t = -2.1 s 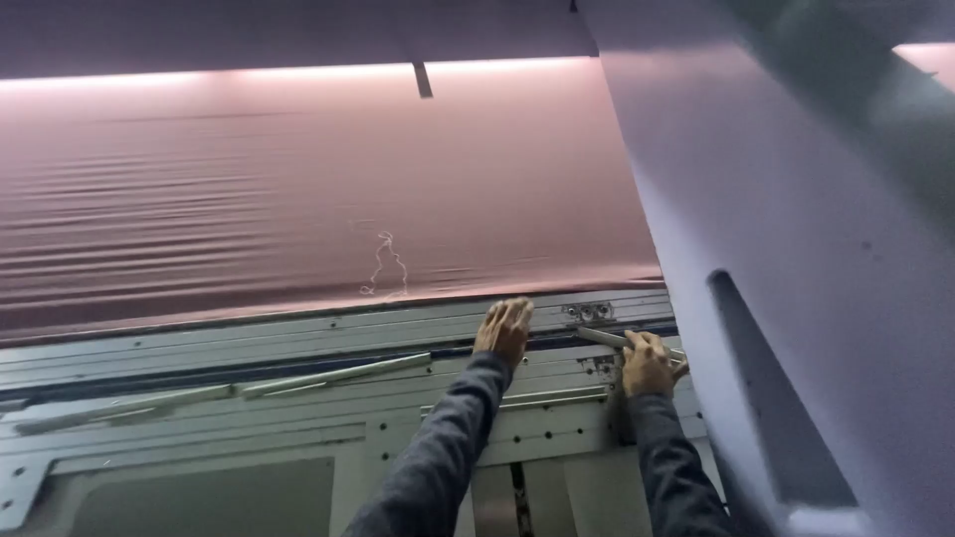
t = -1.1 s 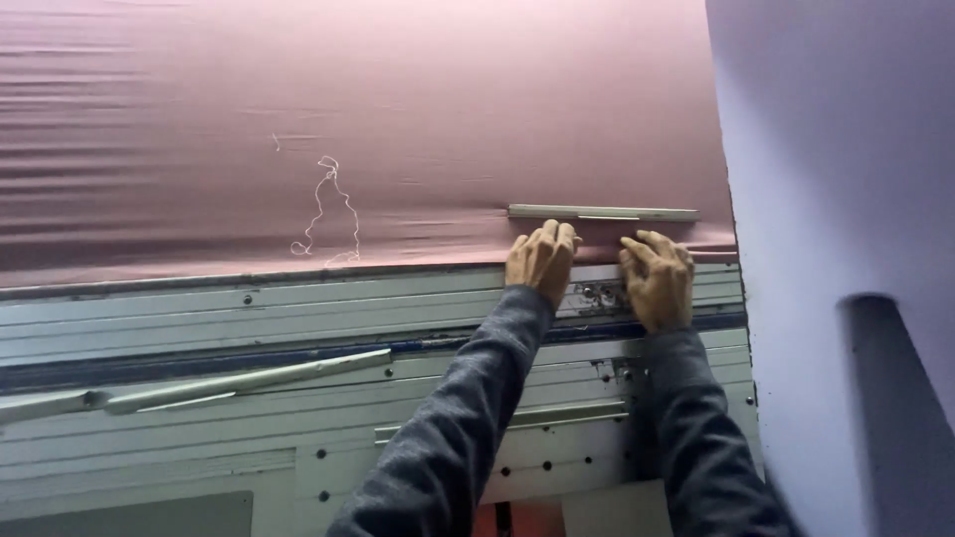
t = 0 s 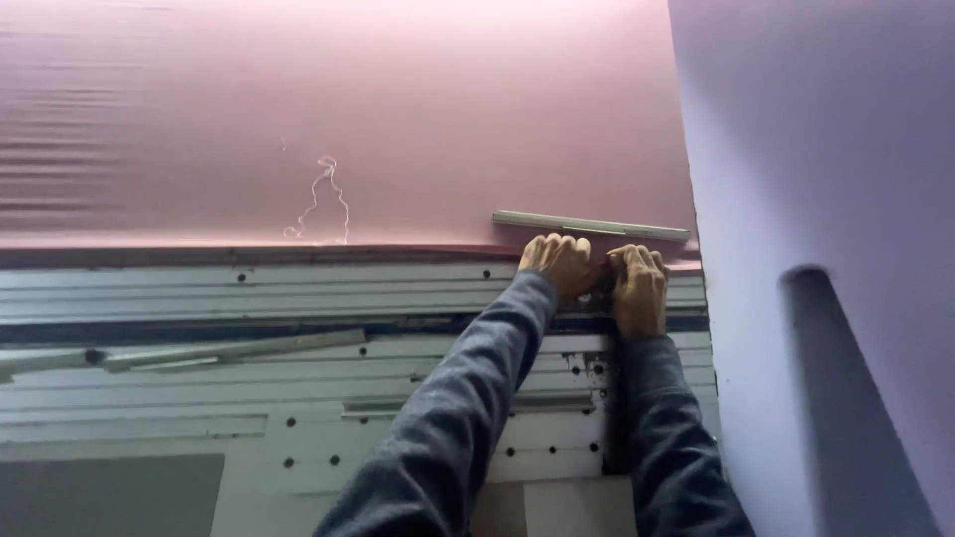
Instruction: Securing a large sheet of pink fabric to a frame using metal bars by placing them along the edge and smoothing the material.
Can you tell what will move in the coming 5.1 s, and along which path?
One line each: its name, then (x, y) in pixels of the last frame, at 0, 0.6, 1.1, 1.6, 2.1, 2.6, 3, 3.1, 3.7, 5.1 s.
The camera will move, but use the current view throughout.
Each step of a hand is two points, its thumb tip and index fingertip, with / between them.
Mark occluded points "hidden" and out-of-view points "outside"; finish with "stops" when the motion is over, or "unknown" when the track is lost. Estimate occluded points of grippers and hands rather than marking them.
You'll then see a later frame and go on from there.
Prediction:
metal clamp bar: (591, 227) (591, 227) (624, 241) (652, 251) (654, 263) (641, 269) (652, 266) (652, 273) stops
large pink fabric sheet: (358, 134) (355, 146) (388, 165) (401, 166) (410, 169) (409, 136) (416, 140) (423, 151) (432, 158) (443, 158)
left hand: (598, 266)/(576, 258) (601, 299)/(589, 274) (620, 291)/(608, 272) (617, 298)/(604, 285) (610, 289)/(601, 292) (623, 209)/(588, 182) (625, 207)/(597, 175) (623, 212)/(594, 174) (626, 210)/(599, 181) (630, 211)/(603, 182)
right hand: (611, 257)/(611, 260) (599, 237)/(601, 241) (548, 214)/(581, 176) (578, 215)/(609, 175) (591, 216)/(619, 181) (629, 215)/(655, 166) (642, 200)/(651, 159) (647, 201)/(674, 179) (652, 193)/(686, 178) (654, 188)/(690, 181)

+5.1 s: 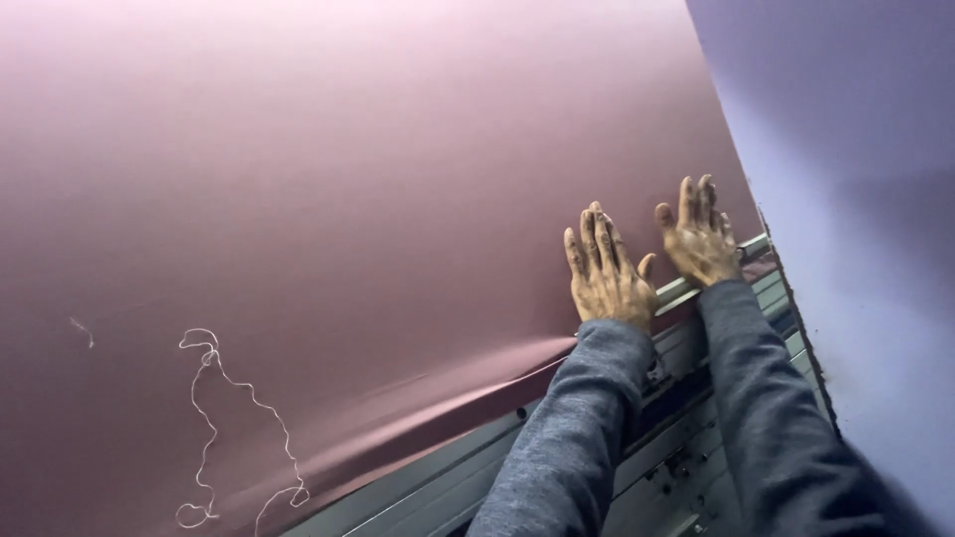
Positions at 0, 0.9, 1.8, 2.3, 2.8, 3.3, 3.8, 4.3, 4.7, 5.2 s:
metal clamp bar: (671, 294) (676, 292) (675, 291) (662, 296) (650, 294) stops
metal clamp bar: outside outside outside outside outside (519, 315) (445, 296) (446, 428) (478, 430) (478, 433)
large pink fabric sheet: (373, 231) (374, 240) (354, 228) (230, 220) outside outside outside outside outside (50, 216)
left hand: (656, 254)/(606, 219) (656, 254)/(606, 217) (661, 250)/(618, 217) (600, 356)/(578, 302) (411, 447)/(408, 411) (405, 410)/(400, 416) (456, 498)/(422, 465) (424, 459)/(405, 427) (425, 475)/(410, 463) (432, 460)/(424, 454)
right hand: (659, 205)/(688, 180) (663, 198)/(692, 173) (671, 195)/(691, 172) (592, 314)/(597, 271) outside (491, 336)/(479, 294) (367, 266)/(374, 212) (298, 430)/(337, 295) (350, 407)/(375, 299) (363, 394)/(380, 296)

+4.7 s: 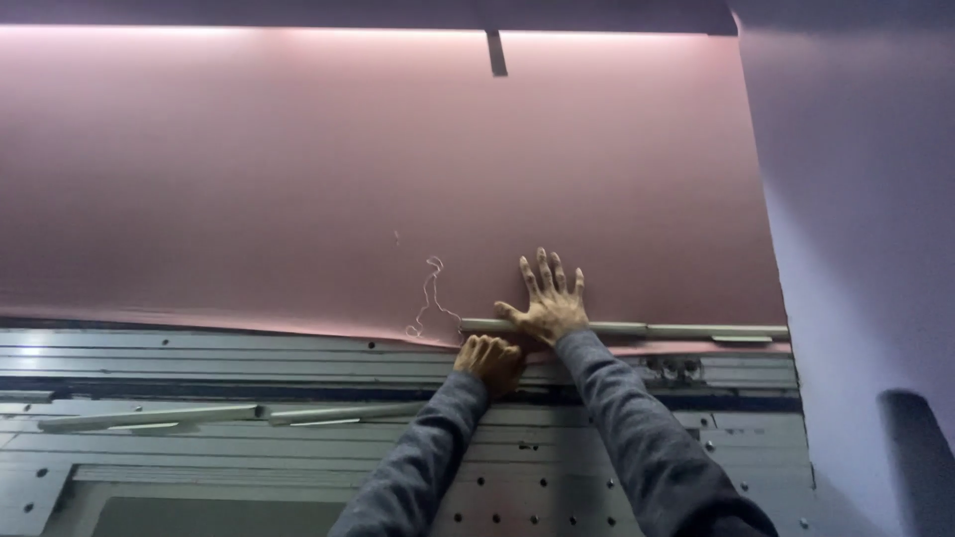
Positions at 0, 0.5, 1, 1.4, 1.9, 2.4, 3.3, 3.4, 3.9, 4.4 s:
metal clamp bar: (552, 328) (555, 330) (555, 328) (556, 324) (554, 324) (557, 333) (517, 331) stops
metal clamp bar: (355, 412) (355, 412) (355, 412) (355, 412) (355, 412) (355, 412) (450, 330) (441, 299) (394, 286) (394, 286)
large pink fabric sheet: (395, 186) (410, 189) (422, 185) (423, 180) (421, 181) (389, 194) (282, 176) (270, 179) (258, 173) (244, 187)
left hand: (518, 371)/(511, 364) (524, 366)/(520, 363) (526, 280)/(498, 262) (525, 278)/(495, 255) (523, 281)/(493, 252) (502, 314)/(496, 288) (353, 331)/(350, 319) (347, 333)/(347, 321) (337, 310)/(334, 312) (325, 370)/(319, 348)
right hand: (495, 305)/(521, 263) (501, 307)/(524, 263) (525, 302)/(532, 260) (522, 299)/(532, 264) (553, 287)/(585, 252) (566, 285)/(587, 259) (429, 332)/(425, 318) (414, 298)/(412, 286) (339, 334)/(350, 309) (356, 327)/(371, 342)

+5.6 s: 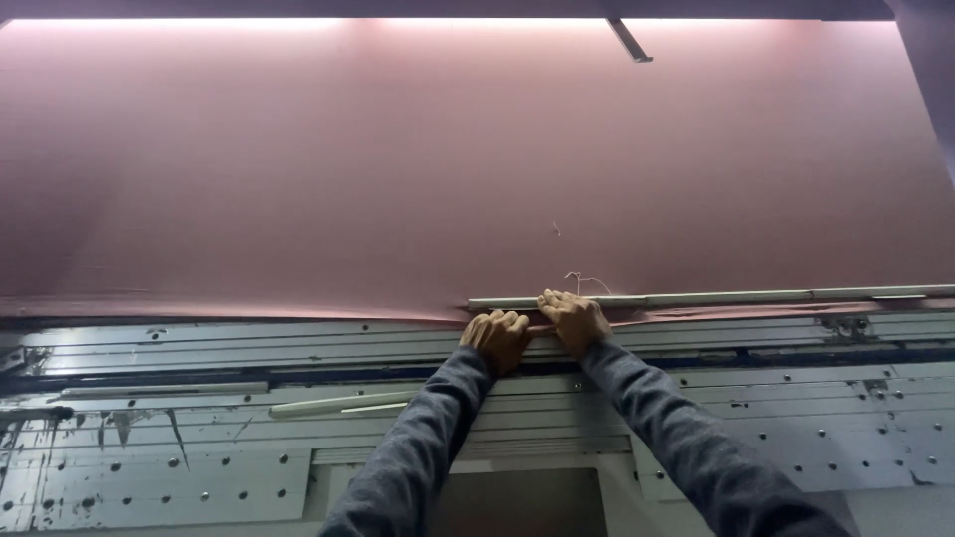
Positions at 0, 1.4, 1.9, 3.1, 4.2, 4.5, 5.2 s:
metal clamp bar: (557, 303) (555, 303) (592, 304) (582, 299) stops
metal clamp bar: (358, 403) (358, 403) (358, 403) (442, 286) (381, 271) (381, 271) (362, 303)
large pink fabric sheet: (477, 167) (527, 159) (483, 162) (283, 164) (252, 179) (220, 179) (294, 167)
left hand: (535, 331)/(519, 333) (538, 266)/(505, 238) (540, 268)/(509, 239) (349, 300)/(353, 293) (351, 341)/(349, 325) (353, 354)/(345, 326) (353, 339)/(338, 331)
right hand: (551, 312)/(539, 306) (581, 230)/(564, 261) (602, 246)/(637, 221) (420, 293)/(407, 281) (365, 296)/(387, 321) (374, 287)/(368, 253) (361, 321)/(353, 307)

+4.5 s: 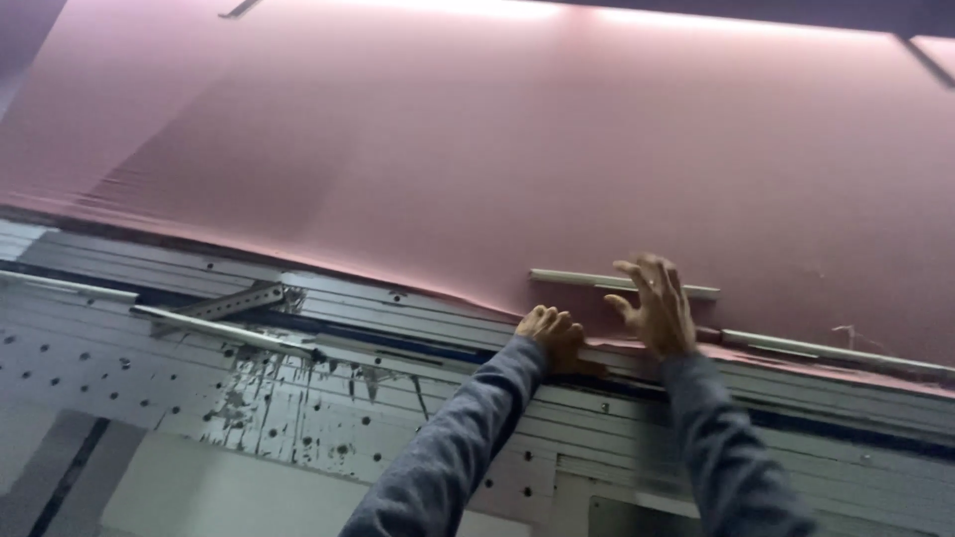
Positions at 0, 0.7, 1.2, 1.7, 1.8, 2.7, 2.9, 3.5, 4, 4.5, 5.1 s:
metal clamp bar: (624, 283) (610, 316) (619, 317) (619, 319) (621, 321) (637, 326) (632, 322) (608, 314) stops
metal clamp bar: (403, 359) (403, 359) (403, 359) (403, 359) (403, 359) (403, 359) (403, 359) (415, 359) (436, 365) (487, 262) (451, 254)
large pink fabric sheet: (485, 161) (561, 160) (571, 163) (576, 160) (578, 160) (550, 157) (515, 151) (462, 149) (431, 144) (423, 137) (408, 137)
left hand: (589, 367)/(575, 335) (588, 351)/(566, 337) (607, 280)/(584, 251) (606, 271)/(567, 235) (607, 273)/(568, 237) (608, 269)/(572, 238) (599, 279)/(577, 249) (419, 298)/(419, 283) (407, 286)/(408, 284) (406, 272)/(408, 268) (408, 278)/(400, 279)
right hand: (611, 299)/(616, 262) (601, 334)/(592, 317) (602, 337)/(598, 324) (642, 280)/(665, 254) (630, 285)/(656, 254) (664, 288)/(691, 252) (662, 287)/(682, 248) (379, 385)/(382, 346) (408, 369)/(400, 345) (457, 253)/(454, 244) (414, 257)/(431, 279)

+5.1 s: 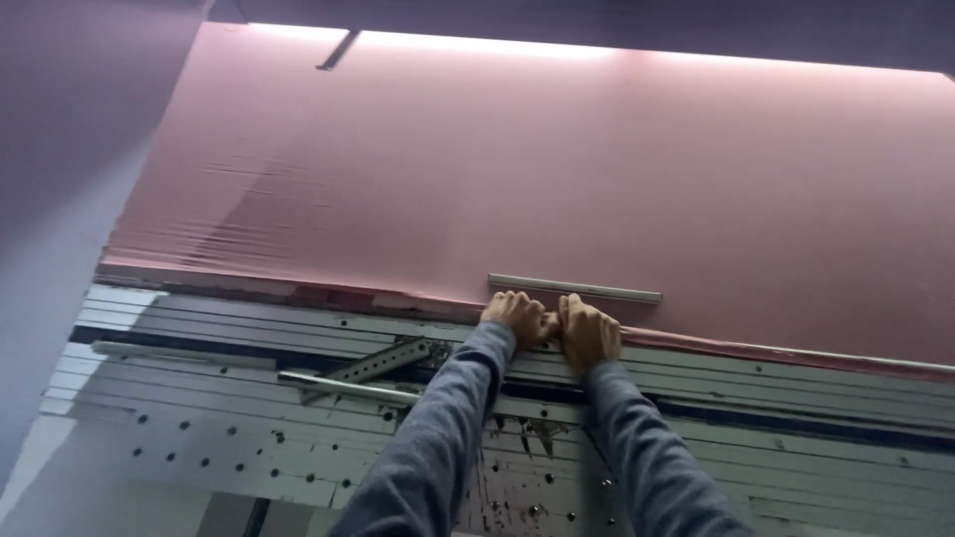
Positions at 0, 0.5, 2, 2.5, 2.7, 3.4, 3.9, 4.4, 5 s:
metal clamp bar: (575, 288) (575, 288) (553, 324) (559, 325) (573, 319) (579, 319) (595, 322) (548, 321) (548, 321)
metal clamp bar: (361, 389) (361, 389) (361, 389) (361, 389) (361, 389) (361, 389) (361, 389) (374, 395) (451, 266)
large pink fabric sheet: (545, 182) (546, 193) (528, 181) (544, 183) (534, 177) (524, 178) (518, 181) (496, 183) (465, 177)
left hand: (551, 320)/(534, 321) (554, 366)/(539, 338) (563, 321)/(555, 313) (576, 291)/(544, 255) (571, 284)/(538, 251) (566, 281)/(537, 252) (521, 315)/(523, 302) (370, 312)/(370, 305) (369, 284)/(360, 290)
right hand: (559, 300)/(570, 319) (565, 313)/(569, 338) (579, 336)/(563, 330) (585, 327)/(574, 330) (576, 274)/(604, 250) (617, 287)/(647, 261) (637, 287)/(661, 258) (349, 403)/(353, 383) (432, 268)/(422, 256)

